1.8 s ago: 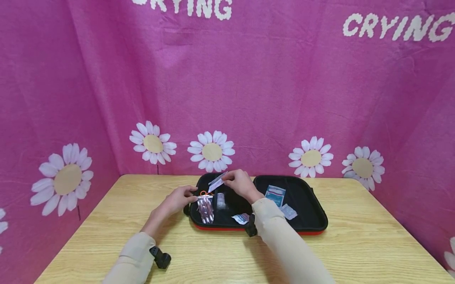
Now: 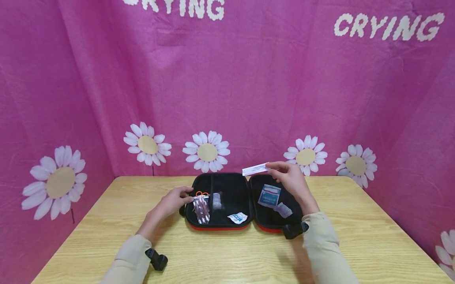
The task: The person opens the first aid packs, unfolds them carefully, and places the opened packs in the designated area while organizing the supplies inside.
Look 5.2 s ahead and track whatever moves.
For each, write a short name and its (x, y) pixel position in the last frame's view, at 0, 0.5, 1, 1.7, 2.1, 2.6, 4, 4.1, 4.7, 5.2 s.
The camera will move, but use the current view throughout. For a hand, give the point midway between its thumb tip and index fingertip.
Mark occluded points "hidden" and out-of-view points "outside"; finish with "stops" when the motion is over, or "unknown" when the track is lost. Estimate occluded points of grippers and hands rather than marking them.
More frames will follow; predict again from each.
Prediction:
long white flat packet: (255, 170) (270, 170) (280, 173) (291, 180) (295, 186) (300, 192) (292, 197) (289, 197) (283, 194) (275, 195)
right hand: (269, 167) (284, 167) (294, 170) (305, 176) (308, 181) (313, 191) (301, 199) (298, 199) (294, 197) (288, 193)

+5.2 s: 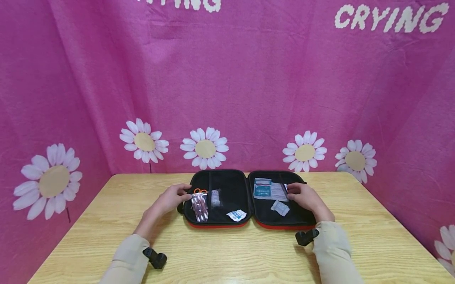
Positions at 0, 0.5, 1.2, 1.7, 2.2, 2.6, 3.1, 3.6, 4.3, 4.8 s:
small blue and white wipe packet: (237, 215) (237, 215) (237, 215) (237, 215) (237, 215) (237, 215) (237, 215) (237, 215) (237, 215) (245, 198)
right hand: (288, 190) (284, 186) (284, 179) (279, 174) (266, 177) (256, 183) (247, 192) (242, 203) (242, 211) (250, 196)

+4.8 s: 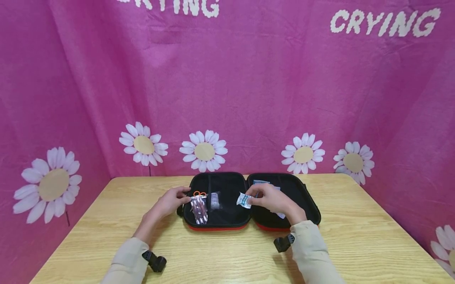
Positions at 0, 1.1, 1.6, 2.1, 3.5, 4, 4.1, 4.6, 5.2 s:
small blue and white wipe packet: (245, 200) (282, 177) (293, 183) (294, 195) (279, 210) (276, 210) stops
right hand: (249, 198) (285, 173) (296, 176) (297, 187) (287, 194) (284, 194) (285, 193) (279, 184) (257, 187)

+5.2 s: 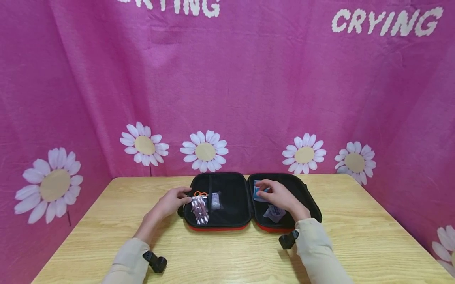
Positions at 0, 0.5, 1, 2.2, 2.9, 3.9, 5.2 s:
clear bag of cotton swabs: (200, 211) (200, 211) (200, 211) (205, 212) (207, 213) (216, 212) (220, 212)
left hand: (196, 191) (196, 191) (196, 192) (215, 199) (215, 199) (216, 207) (219, 206)
right hand: (258, 187) (249, 191) stops

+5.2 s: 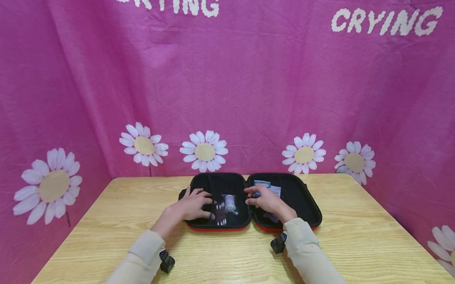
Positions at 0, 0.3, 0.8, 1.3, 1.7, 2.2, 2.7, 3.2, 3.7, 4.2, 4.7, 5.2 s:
tape roll in clear wrapper: hidden hidden (200, 206) (200, 206) (198, 208) (203, 207) (210, 208) (217, 208) (216, 208) (217, 207) (222, 209) (221, 209)
left hand: (218, 207) (221, 207) (216, 202) (204, 198) (201, 206) (206, 206) (213, 207) (217, 207) (216, 206) (216, 206) stops

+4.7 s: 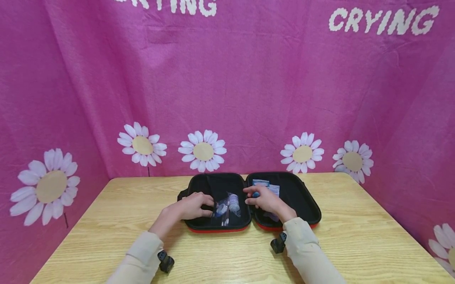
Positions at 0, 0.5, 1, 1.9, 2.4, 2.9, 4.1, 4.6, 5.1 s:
small orange-handled scissors: hidden hidden hidden hidden (205, 193) (204, 195) (215, 196) (222, 194) (225, 194)
left hand: (218, 209) (217, 208) (218, 205) (217, 200) (212, 197) (205, 201) (211, 201) (217, 202) (221, 200)

